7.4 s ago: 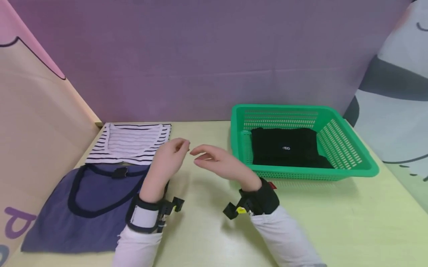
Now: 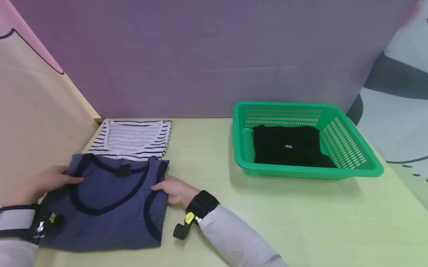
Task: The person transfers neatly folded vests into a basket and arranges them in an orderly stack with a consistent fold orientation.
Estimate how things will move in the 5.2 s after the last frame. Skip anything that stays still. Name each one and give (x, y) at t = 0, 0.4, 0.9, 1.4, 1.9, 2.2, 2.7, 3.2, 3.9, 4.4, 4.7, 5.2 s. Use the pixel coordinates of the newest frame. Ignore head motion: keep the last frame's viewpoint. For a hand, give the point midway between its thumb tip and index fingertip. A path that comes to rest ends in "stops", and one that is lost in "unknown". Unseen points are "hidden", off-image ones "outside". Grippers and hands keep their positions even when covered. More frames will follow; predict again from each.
blue vest with dark trim: (107, 202) (113, 195) (127, 182) (136, 169) (148, 159) (153, 157) (159, 154) (168, 150) (188, 149) (201, 149) (210, 152) (217, 153)
right hand: (150, 183) (155, 175) (165, 160) (171, 150) (178, 142) (180, 141) (186, 135) (202, 134) (221, 132) (241, 133) (250, 134) (260, 134)

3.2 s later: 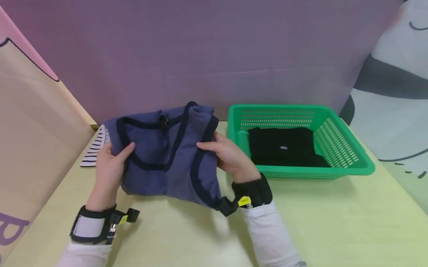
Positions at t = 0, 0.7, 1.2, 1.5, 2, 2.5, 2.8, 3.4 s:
blue vest with dark trim: (164, 154) (184, 153) (196, 152) (205, 155) (212, 156) (216, 159) (220, 159) hidden
left hand: (135, 141) (153, 137) (155, 136) (162, 137) (165, 139) (170, 140) (173, 141) unknown
right hand: (197, 137) (215, 134) (235, 135) (244, 137) (254, 136) (259, 139) (261, 138) unknown

